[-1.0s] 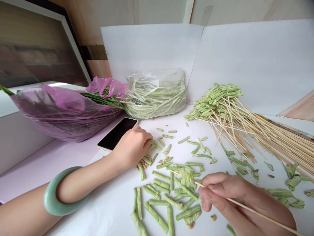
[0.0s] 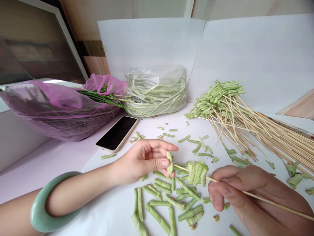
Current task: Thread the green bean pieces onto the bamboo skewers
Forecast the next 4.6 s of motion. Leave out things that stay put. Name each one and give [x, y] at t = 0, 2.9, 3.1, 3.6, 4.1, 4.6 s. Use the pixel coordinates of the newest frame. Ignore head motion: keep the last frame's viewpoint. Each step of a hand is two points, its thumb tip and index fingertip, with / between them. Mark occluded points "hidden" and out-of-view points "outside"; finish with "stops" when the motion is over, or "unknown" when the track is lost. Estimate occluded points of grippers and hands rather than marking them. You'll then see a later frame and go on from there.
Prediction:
bamboo skewer with green beans: [238, 191] [227, 185] [225, 186] [224, 195] [221, 188] [223, 175]
pale green bean piece: [170, 163] [183, 167] [182, 168] [178, 174] [174, 173] [178, 167]
short green bean piece: hidden [168, 154] [168, 160] [172, 168] [170, 168] [175, 165]
left hand: [172, 164]/[180, 154] [169, 161]/[169, 162] [173, 165]/[170, 164] [175, 177]/[174, 173] [174, 179]/[173, 179] [169, 154]/[168, 161]
right hand: [222, 181]/[230, 198] [217, 179]/[220, 192] [215, 178]/[223, 198] [209, 185]/[212, 201] [198, 182]/[208, 196] [204, 170]/[215, 184]

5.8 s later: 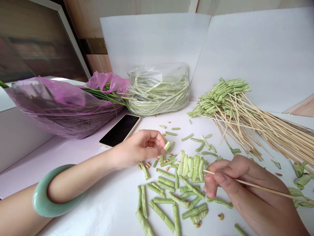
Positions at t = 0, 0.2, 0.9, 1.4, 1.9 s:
bamboo skewer with green beans: [235, 180] [236, 184] [232, 184] [231, 190] [227, 190]
pale green bean piece: [185, 165] [186, 165] [185, 166] [181, 172] [179, 169]
short green bean piece: [182, 163] [182, 162] [180, 164] [177, 169] [176, 166]
short green bean piece: [165, 148] [173, 159] [172, 161] stops
left hand: [169, 154]/[165, 151] [179, 165]/[177, 156] [177, 168]/[172, 161] [177, 176]/[173, 167] [175, 173]/[171, 166]
right hand: [215, 171]/[227, 190] [215, 174]/[225, 191] [214, 176]/[226, 192] [208, 182]/[219, 199] [202, 182]/[216, 190]

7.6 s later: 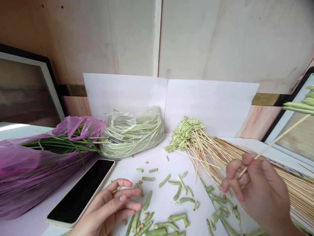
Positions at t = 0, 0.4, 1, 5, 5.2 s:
bamboo skewer with green beans: [277, 139] [243, 132] hidden hidden hidden
bare bamboo skewer: hidden hidden hidden [242, 198] [238, 193]
left hand: [128, 190]/[131, 185] [132, 196]/[133, 191] [133, 200]/[135, 194] [132, 207]/[133, 198] [132, 208]/[133, 199]
right hand: [249, 159]/[243, 167] [245, 145]/[240, 148] [231, 149]/[232, 157] [204, 221]/[213, 226] [203, 222]/[210, 224]

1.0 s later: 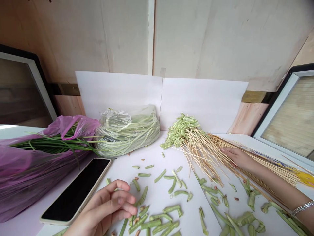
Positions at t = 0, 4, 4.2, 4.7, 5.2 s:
bare bamboo skewer: hidden [230, 187] [227, 182] [223, 184] [222, 172]
left hand: [128, 195]/[130, 189] [128, 201]/[129, 193] stops
right hand: [222, 144]/[223, 151] [196, 210]/[204, 214] [196, 211]/[201, 213] [195, 210]/[195, 209] [194, 199]/[204, 208]

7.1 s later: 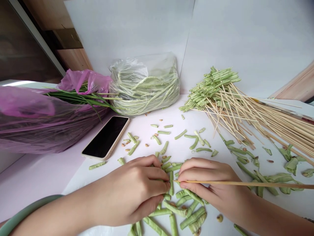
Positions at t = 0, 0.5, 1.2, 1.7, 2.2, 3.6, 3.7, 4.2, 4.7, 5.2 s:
bare bamboo skewer: [248, 184] [246, 189] [248, 167] [249, 151] [236, 137] [229, 132] [229, 134] [231, 152] [234, 163] [234, 160]
left hand: [166, 199]/[180, 209] [168, 198]/[183, 207] [151, 190]/[149, 196] [155, 193]/[164, 197] [152, 188]/[163, 191] [159, 195]/[166, 193] [159, 194]/[165, 194] [156, 193]/[165, 194] [157, 192]/[164, 193] [156, 193]/[167, 196]
right hand: [184, 178]/[181, 189] [182, 180]/[179, 189] [190, 177]/[189, 189] [180, 177]/[184, 199] [176, 185]/[179, 207] [173, 182]/[176, 206] [172, 183]/[174, 207] [172, 184]/[177, 208] [177, 193]/[179, 214] [170, 187]/[178, 214]

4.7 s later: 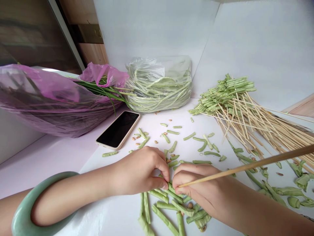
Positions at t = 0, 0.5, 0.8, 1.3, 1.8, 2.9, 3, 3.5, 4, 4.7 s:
bare bamboo skewer: [248, 167] [250, 163] [256, 144] [250, 133] [250, 134] [255, 81] [254, 84] [252, 88] [253, 76] [258, 102]
long green bean piece: [175, 191] [175, 191] [176, 192] [175, 190] [175, 190] [177, 179] [175, 178] [173, 178] [172, 178] [171, 180]
left hand: [166, 185]/[174, 187] [165, 186]/[176, 190] [167, 188]/[175, 189] [168, 187]/[176, 189] [166, 187]/[175, 188] [161, 176]/[172, 176] [161, 176]/[171, 175] [160, 180]/[166, 177] [161, 175]/[166, 176] [159, 175]/[166, 177]
right hand: [186, 189]/[188, 207] [180, 182]/[188, 207] [180, 181]/[183, 201] [184, 184]/[184, 196] [188, 178]/[187, 194] [194, 153]/[193, 163] [193, 154]/[190, 164] [191, 154]/[189, 165] [191, 154]/[187, 166] [191, 169]/[184, 178]

